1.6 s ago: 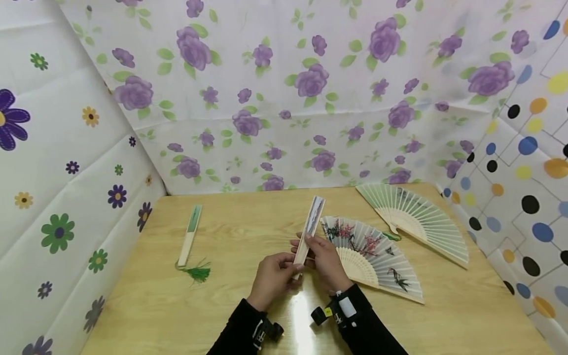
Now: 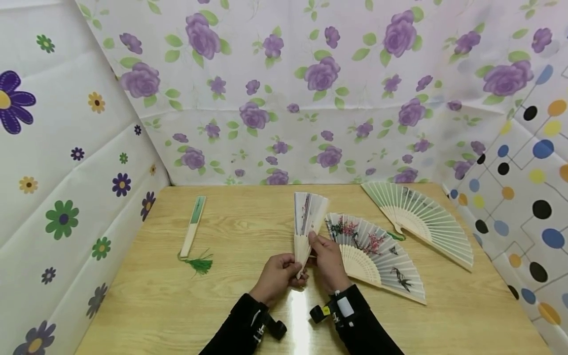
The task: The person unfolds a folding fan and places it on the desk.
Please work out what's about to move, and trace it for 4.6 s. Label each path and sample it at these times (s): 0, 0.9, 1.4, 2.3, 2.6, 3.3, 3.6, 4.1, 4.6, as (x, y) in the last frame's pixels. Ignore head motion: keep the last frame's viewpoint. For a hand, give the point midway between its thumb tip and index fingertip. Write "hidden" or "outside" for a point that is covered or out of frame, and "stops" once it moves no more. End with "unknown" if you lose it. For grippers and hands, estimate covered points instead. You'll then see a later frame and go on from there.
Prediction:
white folding fan with pink blossoms: (307, 226) (305, 223) (303, 220) (302, 217) (300, 217) (298, 216) (296, 214) (293, 213) (290, 212)
left hand: (301, 264) (297, 259) (294, 256) (292, 252) (292, 252) (284, 248) (284, 246) stops
right hand: (301, 234) (302, 235) (304, 235) (307, 237) (308, 236) (309, 242) (307, 241) (305, 239) (307, 235)

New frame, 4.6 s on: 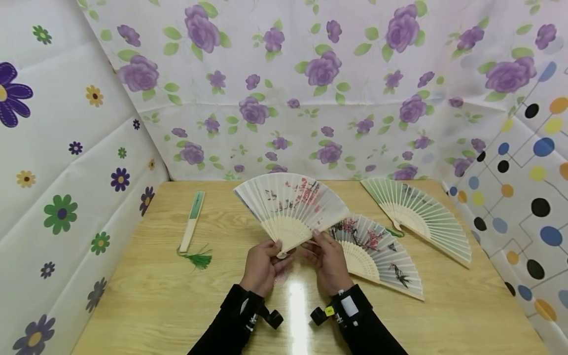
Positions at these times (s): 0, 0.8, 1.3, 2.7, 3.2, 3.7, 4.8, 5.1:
white folding fan with pink blossoms: (289, 208) (288, 209) (287, 210) (288, 209) (286, 208) (284, 207) (280, 212) (280, 217)
left hand: (280, 239) (276, 235) (275, 236) (275, 238) (273, 236) (270, 235) (265, 238) (264, 245)
right hand: (306, 231) (302, 239) (310, 234) (312, 239) (313, 235) (311, 238) (311, 244) (311, 252)

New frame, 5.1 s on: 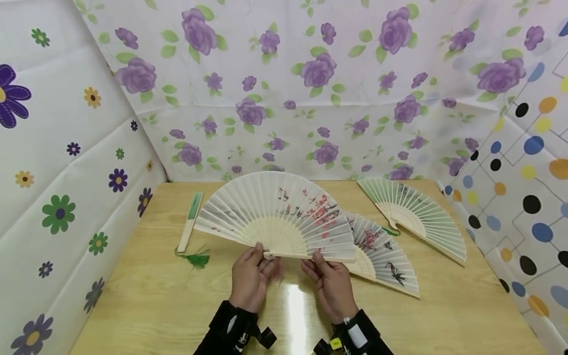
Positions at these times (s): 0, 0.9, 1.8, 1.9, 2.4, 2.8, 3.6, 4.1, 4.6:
white folding fan with pink blossoms: (276, 215) (281, 281) (280, 291) stops
green folding fan with green tassel: (190, 222) (190, 222) (190, 222) (190, 222) (191, 221) (193, 223) (250, 204) (278, 205) (279, 207)
left hand: (261, 244) (263, 306) (259, 313) (234, 275) (189, 232) (193, 240) (241, 223) (271, 231) (277, 238)
right hand: (307, 250) (312, 309) unknown

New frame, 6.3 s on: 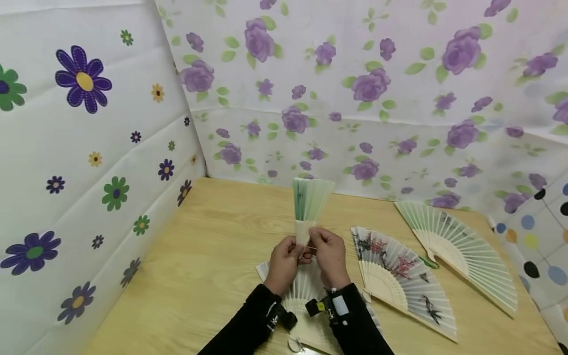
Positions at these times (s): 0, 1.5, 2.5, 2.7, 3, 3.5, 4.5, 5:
green folding fan with green tassel: (309, 210) (301, 208) (302, 208) (300, 209) (297, 207) stops

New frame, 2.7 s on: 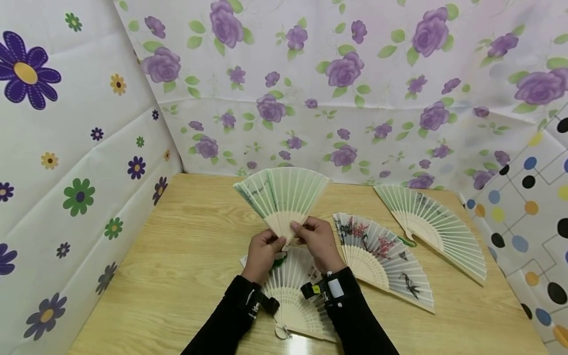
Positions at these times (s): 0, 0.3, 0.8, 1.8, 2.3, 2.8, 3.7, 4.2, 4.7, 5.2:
green folding fan with green tassel: (282, 200) (279, 198) (278, 199) (276, 201) (277, 197) (281, 195) (278, 196) (277, 194) (277, 193) (275, 189)
left hand: (284, 234) (281, 233) (281, 232) (275, 228) (278, 229) (279, 229) (275, 226) stops

